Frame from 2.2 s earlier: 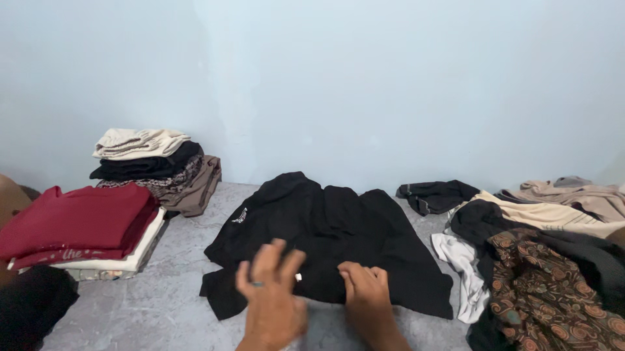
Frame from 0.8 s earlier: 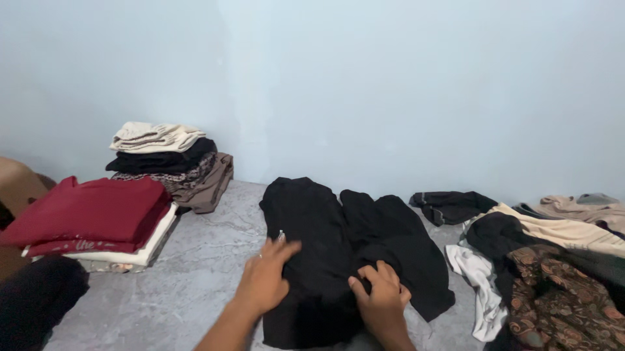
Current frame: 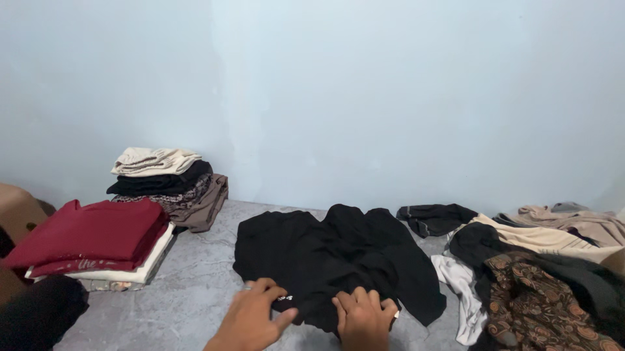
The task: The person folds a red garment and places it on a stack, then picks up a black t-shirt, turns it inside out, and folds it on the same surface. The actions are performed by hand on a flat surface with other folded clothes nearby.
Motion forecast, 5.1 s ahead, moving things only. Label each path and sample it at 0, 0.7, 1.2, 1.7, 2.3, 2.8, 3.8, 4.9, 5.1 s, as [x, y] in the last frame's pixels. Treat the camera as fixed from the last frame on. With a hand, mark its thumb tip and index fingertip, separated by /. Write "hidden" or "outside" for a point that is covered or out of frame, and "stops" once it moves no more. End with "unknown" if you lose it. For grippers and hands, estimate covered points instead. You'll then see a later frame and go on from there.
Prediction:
black printed t-shirt: [337, 263] [319, 266] [328, 267] [335, 266] [339, 258] [344, 265] [350, 261] [358, 262] [357, 262]
left hand: [293, 313]/[283, 291] [264, 323]/[265, 314] [271, 312]/[273, 302] [262, 306]/[263, 294] [274, 295]/[271, 274] [278, 308]/[282, 289] [282, 305]/[285, 284] [289, 295]/[289, 292] [280, 295]/[279, 284]
right hand: [335, 302]/[338, 296] [320, 307]/[311, 286] [297, 313]/[299, 303] [306, 318]/[311, 313] [337, 291]/[339, 274] [313, 297]/[311, 283] [309, 318]/[301, 295] [310, 292]/[313, 286] [316, 287]/[317, 286]

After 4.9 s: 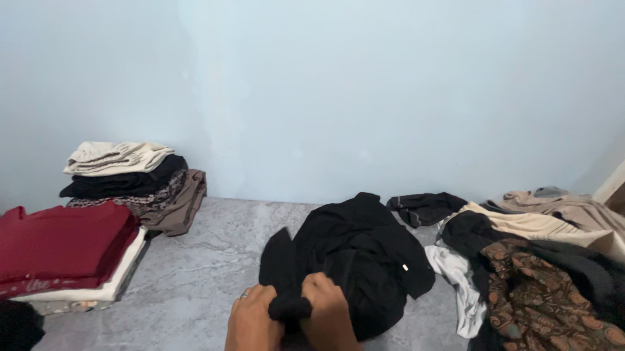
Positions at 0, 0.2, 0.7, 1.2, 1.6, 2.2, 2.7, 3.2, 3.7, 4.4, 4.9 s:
black printed t-shirt: [347, 263] [346, 264] [347, 266] [349, 265] [346, 266] [346, 277] [341, 285] [332, 290] [322, 293] [319, 291] [317, 287]
left hand: [276, 302]/[275, 300] [266, 303]/[264, 292] [269, 308]/[270, 279] [263, 300]/[263, 279] [255, 308]/[264, 298] [282, 266]/[300, 265] [293, 260]/[298, 254] [239, 237]/[252, 244] [273, 236]/[287, 270] [249, 289]/[228, 287] [240, 253]/[240, 242]
right hand: [298, 298]/[301, 291] [305, 293]/[306, 292] [307, 283]/[307, 274] [298, 284]/[303, 289] [295, 299]/[289, 292] [323, 264]/[327, 255] [335, 232]/[338, 239] [339, 283]/[339, 257] [367, 232]/[380, 233] [381, 223]/[379, 220] [373, 246]/[380, 224]

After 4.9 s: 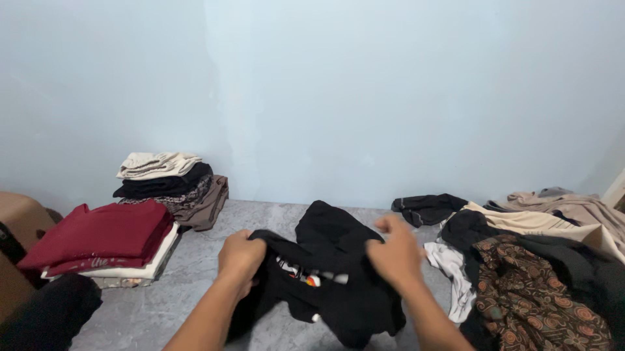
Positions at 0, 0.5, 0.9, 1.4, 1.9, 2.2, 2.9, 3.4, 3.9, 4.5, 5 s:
black printed t-shirt: [322, 275] [328, 281] [323, 283] [324, 286] [320, 287] [320, 292] [326, 291] [325, 291] [323, 285] [325, 286] [317, 289]
left hand: [257, 245]/[258, 236] [256, 249]/[256, 235] [283, 234]/[278, 220] [274, 247]/[280, 239] [286, 245]/[295, 243] [313, 271]/[306, 263] [309, 255]/[311, 264] [279, 224]/[309, 234] [272, 248]/[280, 261] [275, 250]/[290, 260] [283, 284]/[284, 281]
right hand: [372, 241]/[379, 222] [351, 242]/[351, 229] [310, 257]/[319, 230] [316, 260]/[321, 256] [324, 260]/[323, 256] [335, 252]/[325, 237] [343, 257]/[325, 240] [337, 230]/[340, 223] [364, 222]/[364, 231] [367, 222]/[371, 214] [366, 250]/[359, 240]

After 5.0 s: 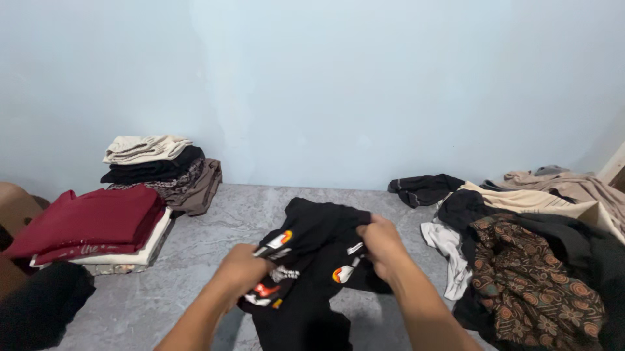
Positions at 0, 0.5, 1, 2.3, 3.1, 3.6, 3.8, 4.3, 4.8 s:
black printed t-shirt: [308, 271] [307, 274] [308, 272] [295, 272] [287, 264] [283, 273] [288, 268] [282, 273] [292, 264]
left hand: [273, 267]/[274, 264] [280, 224]/[292, 231] [285, 235]/[289, 248] [277, 246]/[282, 236] [242, 197]/[265, 204] [279, 242]/[286, 229] [256, 233]/[263, 225] [245, 232]/[252, 232] [243, 195]/[277, 222]
right hand: [358, 231]/[351, 221] [315, 251]/[331, 203] [361, 222]/[363, 208] [324, 243]/[325, 232] [358, 225]/[362, 226] [312, 247]/[315, 242] [336, 233]/[337, 231] [381, 222]/[383, 217] [320, 212]/[337, 207]

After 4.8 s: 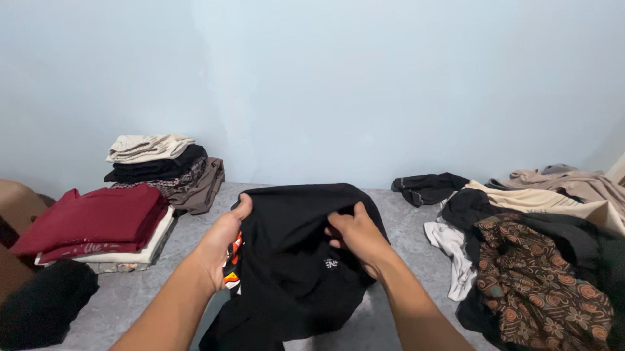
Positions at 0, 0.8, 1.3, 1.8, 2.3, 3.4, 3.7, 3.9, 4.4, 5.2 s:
black printed t-shirt: [298, 263] [297, 265] [296, 275] [296, 280] [310, 253] [334, 278] [335, 279] [345, 271] [340, 277] [335, 283]
left hand: [250, 193]/[283, 221] [260, 174]/[285, 185] [223, 204]/[230, 209] [286, 159]/[301, 170] [238, 207]/[224, 202] [260, 287]/[286, 270] [263, 283]/[270, 275] [261, 247]/[261, 238] [257, 244]/[261, 249] [278, 304]/[272, 293]
right hand: [326, 211]/[343, 207] [305, 234]/[292, 238] [409, 210]/[413, 211] [301, 217]/[312, 208] [352, 208]/[357, 204] [392, 256]/[387, 231] [390, 241]/[395, 227] [391, 227]/[400, 224] [400, 219]/[405, 220] [397, 246]/[396, 239]

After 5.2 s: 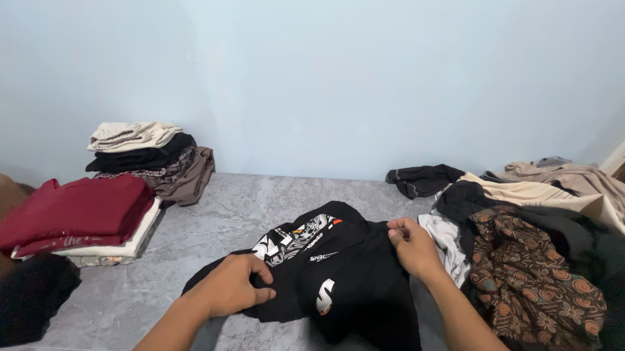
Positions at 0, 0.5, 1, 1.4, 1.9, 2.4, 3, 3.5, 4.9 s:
black printed t-shirt: [327, 273] [324, 274] [326, 273] [316, 263] [324, 280] [317, 269] [305, 231] [287, 168] [271, 146]
left hand: [268, 297]/[263, 285] [259, 304]/[255, 295] [262, 288]/[257, 281] [223, 194]/[228, 185] [325, 227]/[327, 237] [276, 214]/[299, 196] [204, 167]/[215, 155] [169, 57]/[158, 63] outside
right hand: [391, 235]/[389, 228] [383, 249]/[377, 248] [380, 258]/[375, 260] [375, 202]/[374, 200] [341, 212]/[340, 201] [350, 195]/[356, 191] [398, 140]/[394, 139] [411, 90]/[421, 82] outside

